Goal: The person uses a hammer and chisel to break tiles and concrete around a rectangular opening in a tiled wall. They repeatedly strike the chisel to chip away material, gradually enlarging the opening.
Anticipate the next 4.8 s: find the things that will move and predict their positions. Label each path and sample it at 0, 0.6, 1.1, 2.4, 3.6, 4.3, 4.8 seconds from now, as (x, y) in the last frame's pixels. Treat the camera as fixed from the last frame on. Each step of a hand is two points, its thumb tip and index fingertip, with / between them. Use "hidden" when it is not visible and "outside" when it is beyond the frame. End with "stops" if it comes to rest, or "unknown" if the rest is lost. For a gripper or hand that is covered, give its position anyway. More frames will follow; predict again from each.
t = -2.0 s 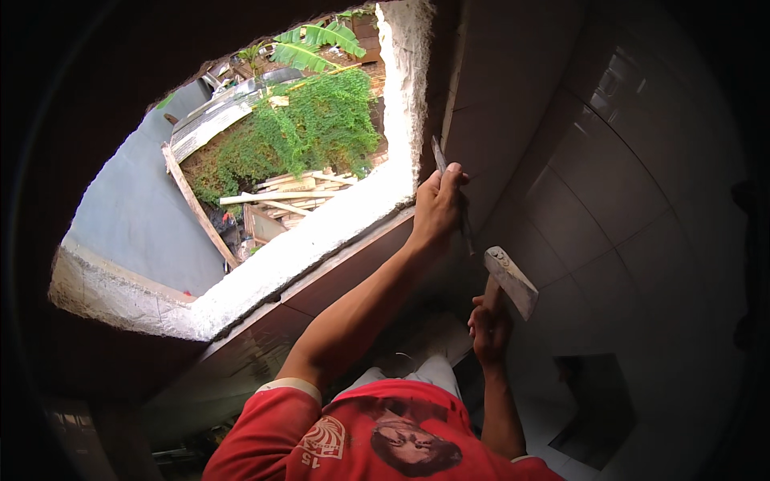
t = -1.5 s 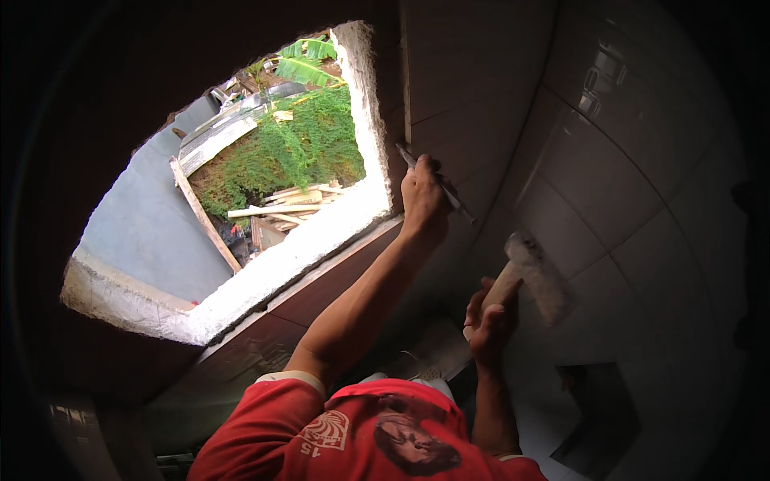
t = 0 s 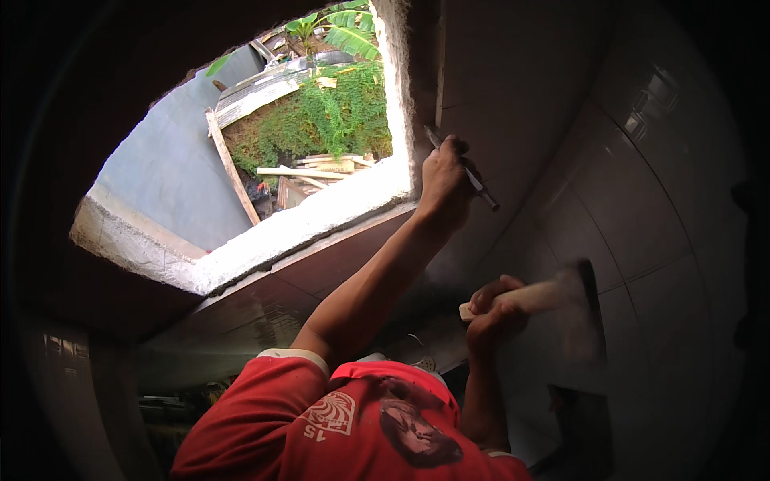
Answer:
steel chisel: (462, 168) (464, 167) (460, 170) (470, 169) (435, 229) (443, 293) (427, 254)
wooden-handled hatchet hammer: (544, 297) (539, 292) (506, 265) (510, 254) (510, 291) (510, 355) (503, 329)
long concrete chunk: hidden hidden hidden (418, 124) (395, 162) (463, 266) hidden
left hand: (460, 140)/(467, 148) (461, 133)/(459, 147) (455, 141)/(394, 140) (461, 140)/(425, 134) (435, 194)/(416, 185) (452, 293)/(439, 268) (434, 232)/(438, 247)
right hand: (506, 298)/(499, 278) (484, 281)/(483, 268) (482, 285)/(479, 269) (492, 280)/(485, 267) (495, 306)/(487, 300) (501, 361)/(490, 360) (493, 343)/(484, 340)

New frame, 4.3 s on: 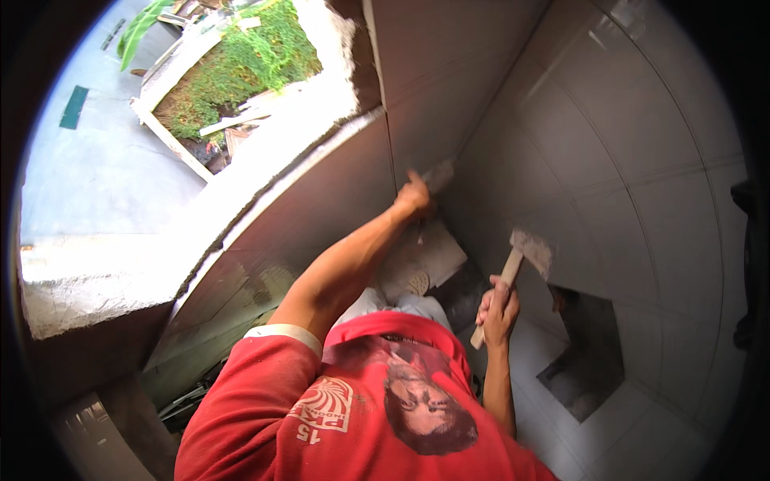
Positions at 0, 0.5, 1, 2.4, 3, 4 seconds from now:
steel chisel: (421, 210) (393, 178) (402, 132) (413, 119) (412, 118) (412, 112)
wooden-handled hatchet hammer: (510, 274) (499, 248) (488, 230) (542, 266) (541, 251) (521, 223)
left hand: (432, 209)/(411, 183) (396, 150)/(404, 166) (387, 96)/(404, 113) (393, 88)/(403, 95) (398, 90)/(406, 95) (394, 85)/(401, 89)
right hand: (502, 283)/(489, 281) (491, 267)/(479, 262) (478, 254)/(465, 240) (496, 248)/(471, 236) (507, 251)/(480, 236) (471, 219)/(454, 214)

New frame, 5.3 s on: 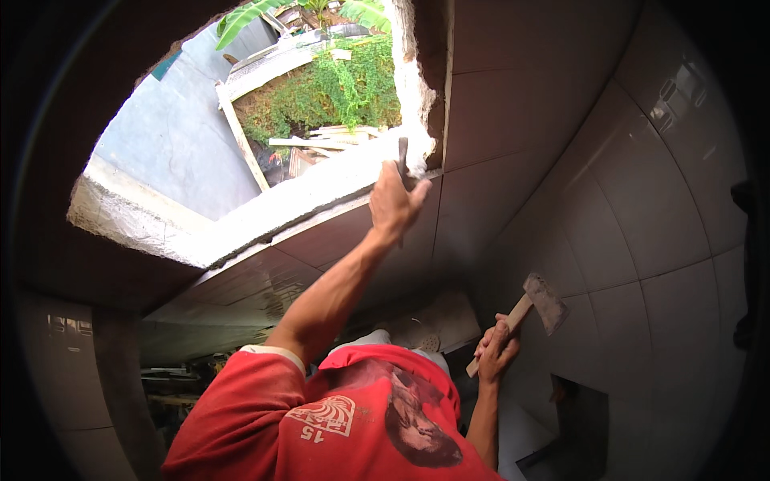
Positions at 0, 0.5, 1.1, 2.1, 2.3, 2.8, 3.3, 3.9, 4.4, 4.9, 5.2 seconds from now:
steel chisel: (402, 190) (437, 240) (449, 195) (471, 161) (471, 161) (474, 158) (474, 158) (475, 169) (475, 155) stops
wooden-handled hatchet hammer: (519, 314) (521, 324) (522, 310) (508, 272) (545, 299) (550, 305) (524, 254) (542, 277) (587, 347) (504, 240) (534, 292)
left hand: (428, 186)/(401, 176) (458, 225)/(445, 228) (457, 164)/(454, 186) (471, 130)/(469, 147) (470, 128)/(469, 146) (470, 127)/(472, 145) (469, 125)/(470, 143) (474, 136)/(474, 152) (468, 123)/(472, 142) stops
right hand: (503, 322)/(495, 317) (507, 331)/(499, 327) (507, 321)/(501, 315) (493, 290)/(499, 265) (512, 303)/(507, 279) (506, 281)/(504, 266) (499, 266)/(500, 256) (514, 280)/(509, 273) (554, 313)/(544, 274) (492, 272)/(499, 262) (497, 273)/(491, 264)

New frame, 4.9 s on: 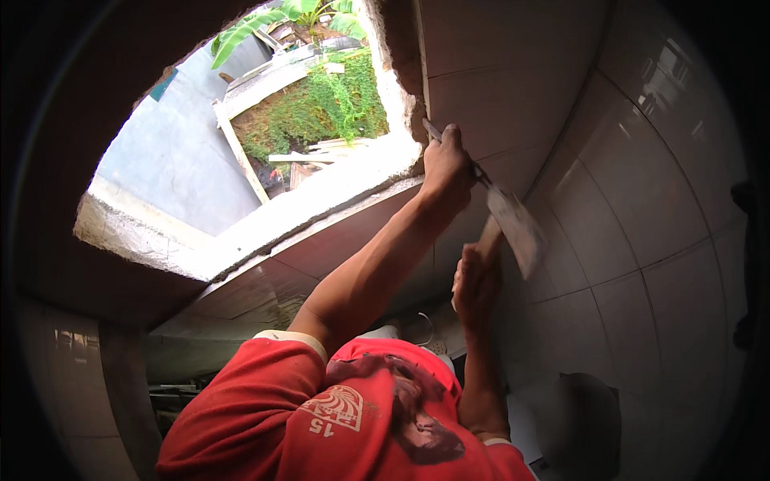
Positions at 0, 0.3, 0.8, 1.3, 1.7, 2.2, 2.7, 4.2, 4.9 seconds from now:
steel chisel: (458, 155) (460, 157) (460, 160) (463, 155) (460, 157) (459, 159) (459, 162) (441, 316) (437, 293)
wooden-handled hatchet hammer: (493, 237) (528, 287) (518, 257) (495, 241) (516, 254) (508, 251) (508, 263) (514, 366) (508, 351)
pale concrete shard: hidden hidden hidden (413, 112) (413, 112) (413, 112) (413, 112) (463, 277) hidden
left hand: (452, 126)/(457, 146) (453, 127)/(458, 145) (454, 127)/(451, 144) (454, 126)/(423, 127) (453, 125)/(427, 126) (452, 128)/(427, 131) (449, 131)/(427, 131) (461, 303)/(458, 295) (445, 276)/(443, 285)
right hand: (483, 269)/(491, 259) (489, 270)/(483, 262) (487, 263)/(486, 257) (480, 260)/(475, 255) (489, 259)/(481, 251) (480, 259)/(476, 254) (473, 262)/(465, 259) (502, 367)/(494, 370) (498, 353)/(491, 355)

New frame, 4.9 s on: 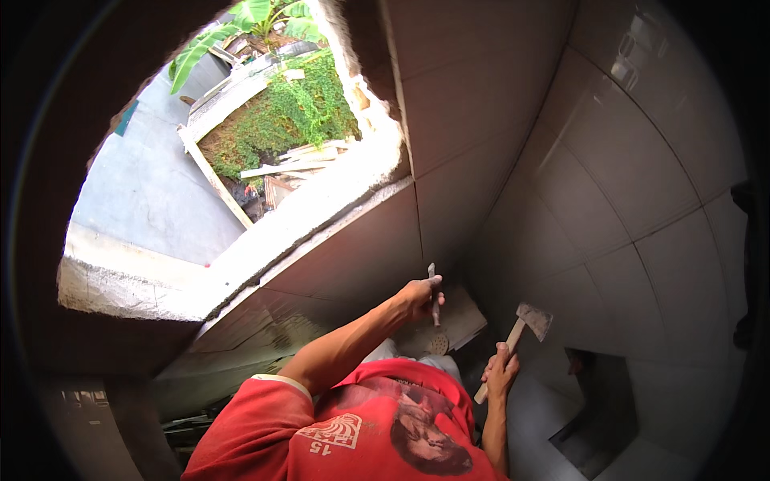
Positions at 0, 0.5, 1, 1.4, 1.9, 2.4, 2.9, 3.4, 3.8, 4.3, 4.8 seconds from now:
steel chisel: (433, 295) (417, 149) (426, 108) (426, 95) (429, 88) (427, 92) (419, 85) (448, 213) (453, 207) (438, 143) (443, 128)
wooden-handled hatchet hammer: (513, 340) (523, 278) (543, 257) (507, 227) (503, 207) (598, 318) (496, 190) (545, 258) (550, 264) (542, 259) (500, 234)
small concrete fragment: hidden hidden hidden hidden hidden hidden (339, 47) (416, 164) hidden hidden hidden
left hand: (439, 276)/(439, 286) (419, 107)/(429, 129) (410, 58)/(428, 74) (417, 39)/(377, 55) (419, 41)/(387, 50) (414, 42)/(402, 50) (402, 45)/(395, 51) (447, 179)/(409, 158) (458, 174)/(421, 164) (424, 94)/(395, 100) (425, 83)/(385, 96)
right hand: (503, 345)/(496, 347) (502, 296)/(494, 284) (508, 274)/(505, 255) (474, 257)/(476, 240) (464, 244)/(479, 220) (533, 288)/(521, 248) (467, 222)/(474, 213) (511, 261)/(501, 248) (524, 274)/(524, 254) (515, 272)/(511, 255) (474, 260)/(482, 245)

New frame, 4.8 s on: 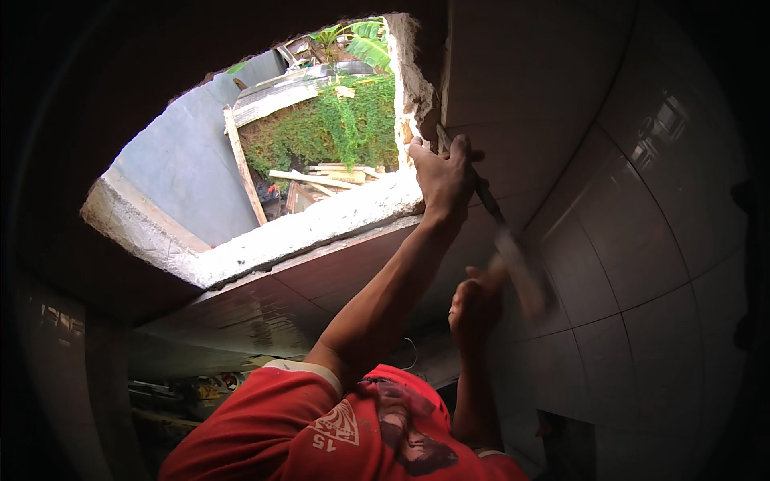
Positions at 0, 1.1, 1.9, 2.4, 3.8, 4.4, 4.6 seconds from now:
steel chisel: (470, 176) (469, 173) (476, 262) (454, 215) (467, 255) (449, 196) (451, 191)
wooden-handled hatchet hammer: (498, 274) (501, 260) (534, 331) (517, 321) (509, 330) (515, 332) (470, 291)
left hand: (465, 134)/(429, 137) (455, 139)/(435, 136) (483, 234)/(459, 220) (458, 174)/(425, 165) (475, 219)/(439, 191) (456, 161)/(432, 146) (457, 159)/(436, 143)
right hand: (471, 291)/(480, 282) (473, 278)/(474, 269) (513, 332)/(512, 325) (495, 326)/(493, 314) (483, 331)/(489, 316) (487, 336)/(495, 312) (442, 308)/(467, 289)

